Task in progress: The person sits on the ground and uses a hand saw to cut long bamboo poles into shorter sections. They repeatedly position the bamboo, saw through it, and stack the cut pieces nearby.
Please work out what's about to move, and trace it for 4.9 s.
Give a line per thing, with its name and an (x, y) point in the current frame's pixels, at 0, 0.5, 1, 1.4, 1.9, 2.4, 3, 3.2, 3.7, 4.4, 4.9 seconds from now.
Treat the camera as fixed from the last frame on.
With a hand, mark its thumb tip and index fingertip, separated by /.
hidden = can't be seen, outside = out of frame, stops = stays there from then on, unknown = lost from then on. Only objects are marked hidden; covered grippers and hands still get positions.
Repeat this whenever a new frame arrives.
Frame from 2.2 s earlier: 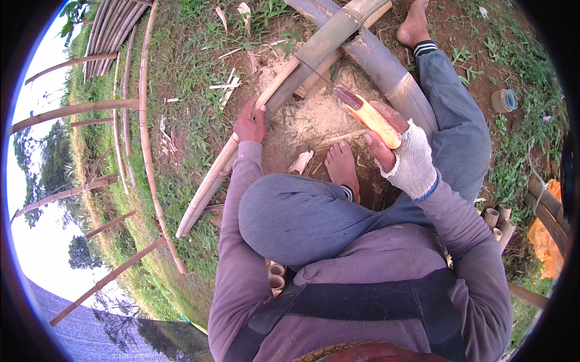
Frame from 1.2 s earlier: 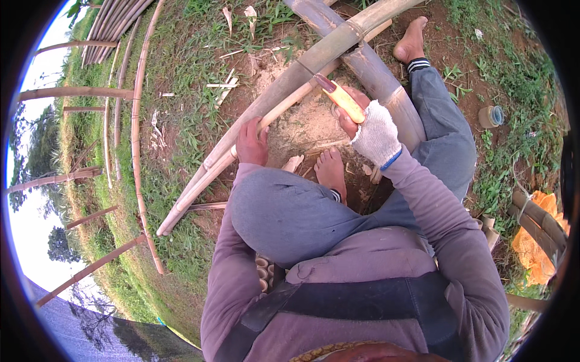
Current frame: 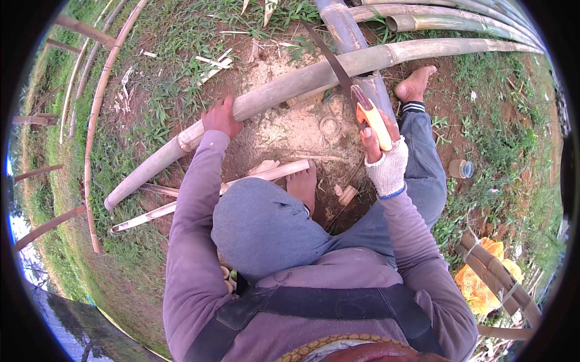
hand saw with orange handle: (355, 93) (371, 147) (372, 141) (356, 83) (349, 75) (350, 75) (346, 79) (348, 77) (370, 120) (348, 71) (345, 64)
right hand: (367, 130)/(377, 112) (380, 188)/(392, 167) (381, 178)/(391, 159) (365, 117)/(372, 106) (363, 111)/(369, 100) (362, 108)/(367, 97) (356, 108)/(366, 97) (359, 106)/(365, 100) (383, 158)/(388, 155) (357, 99)/(366, 100) (355, 93)/(363, 95)

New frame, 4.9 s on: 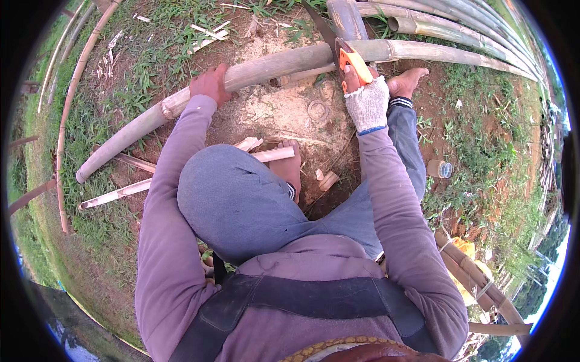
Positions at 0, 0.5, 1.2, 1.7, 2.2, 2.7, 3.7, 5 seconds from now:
hand saw with orange handle: (341, 49) (340, 56) (340, 70) (338, 58) (339, 57) (335, 53) (336, 59) (330, 108)
long bamboo pole: (288, 62) (287, 61) (282, 63) (288, 62) (289, 62) (285, 62) (288, 63) (410, 48)
left hand: (224, 95)/(222, 72) (223, 97)/(221, 73) (219, 96)/(217, 74) (219, 97)/(217, 71) (220, 98)/(218, 74) (220, 97)/(219, 72) (221, 98)/(219, 75) (214, 125)/(209, 98)
right hand: (347, 77)/(354, 81) (350, 88)/(354, 93) (350, 105)/(356, 105) (342, 94)/(349, 94) (341, 88)/(347, 90) (339, 83)/(347, 85) (341, 97)/(348, 100) (335, 140)/(347, 127)

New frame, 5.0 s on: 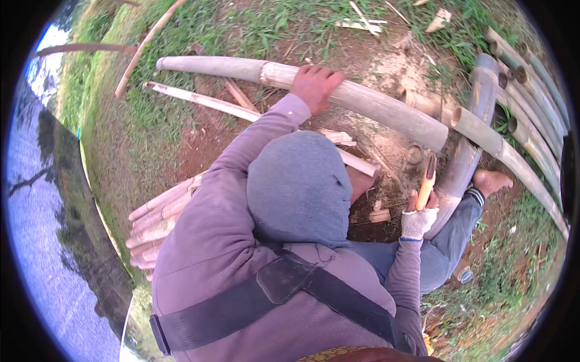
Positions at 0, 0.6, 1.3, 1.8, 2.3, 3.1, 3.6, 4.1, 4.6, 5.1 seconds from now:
hand saw with orange handle: (431, 165) (424, 116) (429, 89) (429, 97) (423, 150) (414, 153) (424, 148) (424, 148) (419, 151) (420, 151)
long bamboo pole: (512, 161) (512, 161) (512, 161) (512, 161) (512, 161) (518, 169) (468, 134) (444, 111) (394, 89) (373, 81)
split bamboo measuring strip: (243, 113) (243, 113) (243, 113) (243, 113) (243, 113) (243, 113) (243, 113) (243, 113) (243, 113) (227, 125)
short bamboo section: (304, 81) (199, 152) (167, 184) (159, 180) (166, 182) stops
left hand: (328, 103)/(341, 78) (297, 136)/(305, 124) (225, 158)/(216, 135) (222, 161)/(214, 141) (262, 118)/(261, 98) (436, 131)/(450, 105) (213, 78)/(210, 49) (298, 57)/(308, 58) (254, 61)/(257, 72) (308, 145)/(309, 136)
right hand: (414, 192)/(430, 188) (393, 160)/(393, 142) (425, 203)/(431, 199) (425, 212)/(428, 206) (395, 200)/(399, 204) (389, 210)/(393, 207) (494, 165)/(475, 147) (353, 112)/(352, 105) (388, 197)/(400, 184) (375, 179)/(378, 168)

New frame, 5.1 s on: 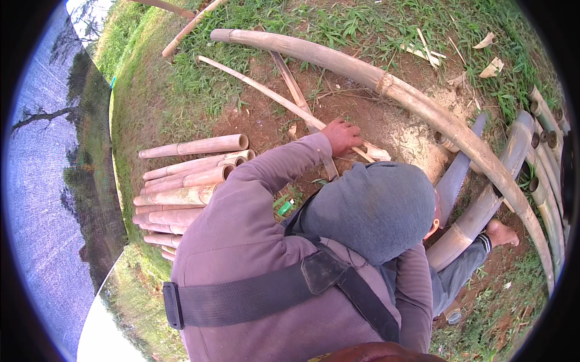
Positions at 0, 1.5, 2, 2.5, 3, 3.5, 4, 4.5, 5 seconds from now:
hand saw with orange handle: (453, 176) (453, 176) (453, 186) (454, 291) (485, 261) (489, 247) (488, 245) (496, 238) (488, 227)
long bamboo pole: (426, 110) (451, 125) (477, 152) (477, 149) (482, 154) (483, 160) (485, 162) (485, 163) (480, 154)
split bamboo measuring strip: (295, 109) (387, 80) (397, 89) (394, 89) (394, 88) (399, 90) (395, 87) (359, 117) (374, 132)
left hand: (350, 152)/(353, 144) (430, 127)/(436, 110) (424, 118)/(431, 104) (421, 113)/(428, 99) (420, 111)/(427, 97) (422, 113)/(428, 99) (421, 111)/(427, 97) (375, 145)/(384, 127) (407, 112)/(417, 91)
right hand: (401, 203)/(406, 193) (457, 153)/(477, 137) (407, 229)/(412, 225) (421, 332)/(427, 324) (446, 266)/(461, 261) (451, 253)/(465, 249) (451, 251)/(466, 248) (463, 239)/(476, 237) (454, 244)/(466, 242)

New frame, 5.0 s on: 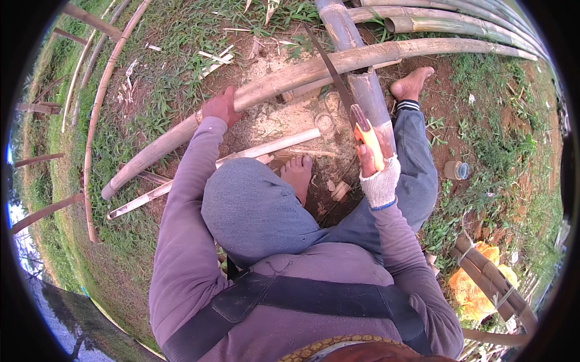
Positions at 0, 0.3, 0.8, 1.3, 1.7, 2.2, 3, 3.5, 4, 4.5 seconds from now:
hand saw with orange handle: (352, 107) (353, 115) (360, 127) (362, 135) (341, 84) (355, 114) (348, 95) (357, 118) (367, 136) (370, 142)
long bamboo pole: (299, 75) (285, 79) (286, 79) (284, 81) (294, 76) stops
right hand: (363, 146)/(372, 131) (365, 154)/(374, 137) (374, 174)/(381, 155) (375, 179)/(381, 160) (351, 113)/(364, 110) (371, 153)/(376, 154) (356, 134)/(365, 133) (364, 164)/(368, 159) (377, 178)/(380, 174) (377, 183)/(379, 180)

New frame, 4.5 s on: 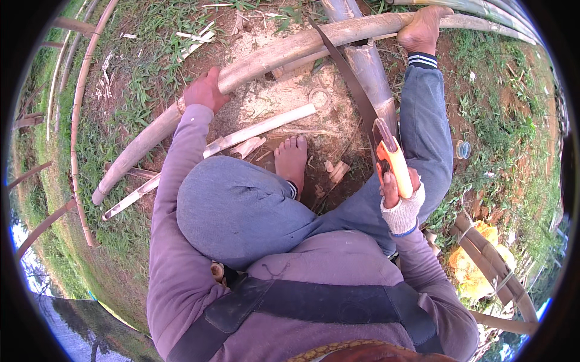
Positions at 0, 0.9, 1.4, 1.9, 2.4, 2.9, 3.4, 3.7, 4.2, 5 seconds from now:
hand saw with orange handle: (375, 122) (359, 92) (354, 81) (346, 70) (345, 68) (342, 65) (345, 73) (336, 56) (339, 63) (347, 86)
long bamboo pole: (284, 52) (287, 49) (289, 49) (288, 48) (288, 49) (287, 50) (288, 49) (289, 50) (286, 50) (276, 63)
left hand: (227, 96)/(216, 75) (225, 99)/(216, 75) (224, 92)/(216, 69) (226, 97)/(217, 74) (225, 96)/(217, 71) (222, 93)/(215, 67) (223, 95)/(216, 70) (225, 96)/(217, 73) (223, 99)/(216, 73) (216, 111)/(209, 86)
right hand: (383, 168)/(385, 164) (370, 134)/(374, 130) (367, 118)/(374, 115) (358, 106)/(366, 100) (354, 103)/(363, 101) (349, 99)/(358, 98) (353, 111)/(361, 109) (342, 90)/(352, 90) (345, 100)/(355, 100) (357, 121)/(363, 119)

